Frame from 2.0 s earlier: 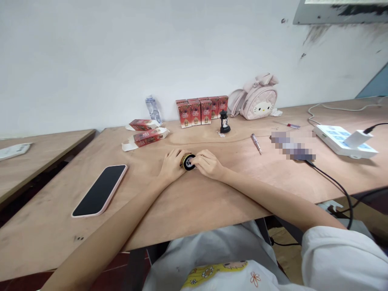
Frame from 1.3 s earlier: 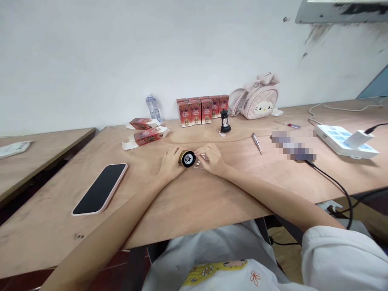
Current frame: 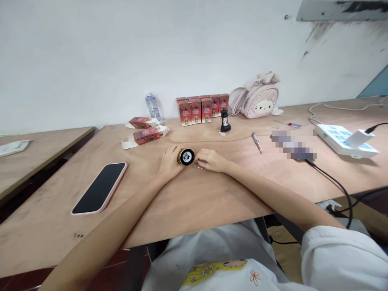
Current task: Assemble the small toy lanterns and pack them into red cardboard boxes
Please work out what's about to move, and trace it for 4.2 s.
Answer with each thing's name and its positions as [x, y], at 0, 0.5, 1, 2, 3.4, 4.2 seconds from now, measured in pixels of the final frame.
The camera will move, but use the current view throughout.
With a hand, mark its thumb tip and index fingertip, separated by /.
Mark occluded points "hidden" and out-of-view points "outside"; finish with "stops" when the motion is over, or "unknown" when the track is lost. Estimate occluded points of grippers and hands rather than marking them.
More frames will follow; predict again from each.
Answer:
right hand: [197, 161]/[195, 163] [197, 164]/[194, 168] [197, 160]/[195, 163] [196, 161]/[194, 163] [196, 161]/[191, 164] [189, 172]/[181, 152]

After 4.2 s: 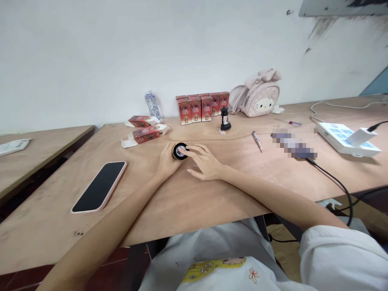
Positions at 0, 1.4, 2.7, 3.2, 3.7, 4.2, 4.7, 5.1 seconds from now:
right hand: [188, 170]/[180, 151] [197, 156]/[201, 156] [201, 155]/[200, 154] [206, 158]/[197, 152] [206, 158]/[196, 154] [204, 160]/[192, 155] [198, 154]/[194, 156] [201, 151]/[190, 146]

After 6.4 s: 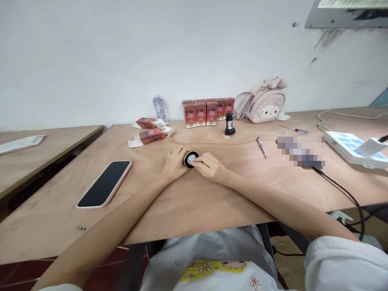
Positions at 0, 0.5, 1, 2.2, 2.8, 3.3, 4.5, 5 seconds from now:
gold and black toy lantern: [190, 159] [190, 160] [190, 161] [184, 153] [182, 151] [191, 160] stops
small white battery cover: [192, 160] [192, 161] [192, 162] [185, 153] [182, 150] [194, 161] stops
left hand: [190, 162]/[192, 154] [190, 163]/[193, 154] [189, 164]/[193, 155] [184, 157]/[184, 151] [182, 155]/[180, 148] [190, 164]/[191, 155] stops
right hand: [195, 165]/[192, 165] [195, 166]/[192, 166] [196, 168]/[191, 168] [196, 168]/[184, 159] [197, 167]/[181, 160] [195, 166]/[195, 163] [196, 163]/[196, 162] [204, 160]/[205, 158]

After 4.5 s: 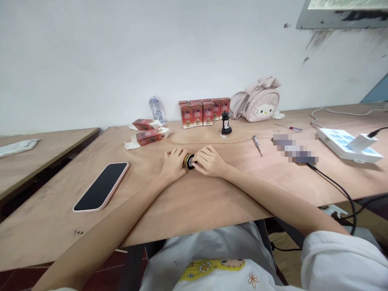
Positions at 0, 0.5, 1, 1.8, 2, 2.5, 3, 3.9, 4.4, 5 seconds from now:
right hand: [193, 163]/[193, 162] [202, 160]/[203, 158] [202, 159]/[202, 160] [202, 158]/[197, 155] [201, 156]/[197, 153] [196, 163]/[193, 166] [199, 165]/[194, 167] [197, 164]/[193, 165] [195, 158]/[190, 160] [195, 160]/[195, 161]

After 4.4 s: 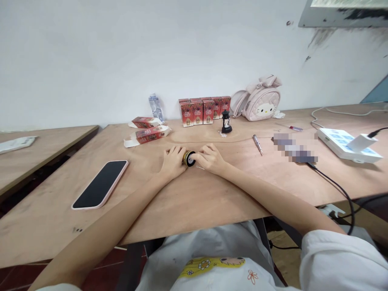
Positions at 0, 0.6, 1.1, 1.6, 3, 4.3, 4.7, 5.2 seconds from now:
gold and black toy lantern: [188, 158] [189, 159] [185, 154] hidden [175, 148] stops
thin wire lantern handle: [203, 168] [203, 168] hidden hidden [194, 156] [192, 152] stops
right hand: [195, 156]/[190, 158] [194, 158]/[194, 159] [192, 164]/[195, 160] [192, 163]/[194, 164] [190, 166]/[189, 168] [190, 156]/[191, 156] [189, 157]/[190, 156] [188, 159]/[190, 158]

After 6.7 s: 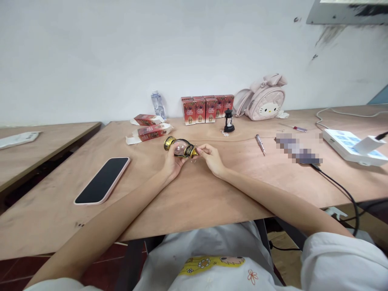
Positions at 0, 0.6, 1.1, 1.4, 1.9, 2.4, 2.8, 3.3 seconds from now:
gold and black toy lantern: [181, 148] [182, 148] [180, 148] [179, 146] [178, 145] [176, 145] [189, 146] [185, 145]
left hand: [179, 143]/[183, 144] [181, 143]/[184, 144] [179, 144]/[181, 144] [178, 142]/[179, 142] [175, 139]/[176, 140] [175, 138]/[175, 140] [192, 151]/[184, 144] [194, 157]/[189, 146]
right hand: [195, 148]/[197, 151] [195, 150]/[197, 153] [194, 150]/[197, 154] [195, 153]/[196, 152] [193, 155]/[196, 157] [200, 150]/[202, 153] [206, 140]/[206, 144] [194, 157]/[193, 148]

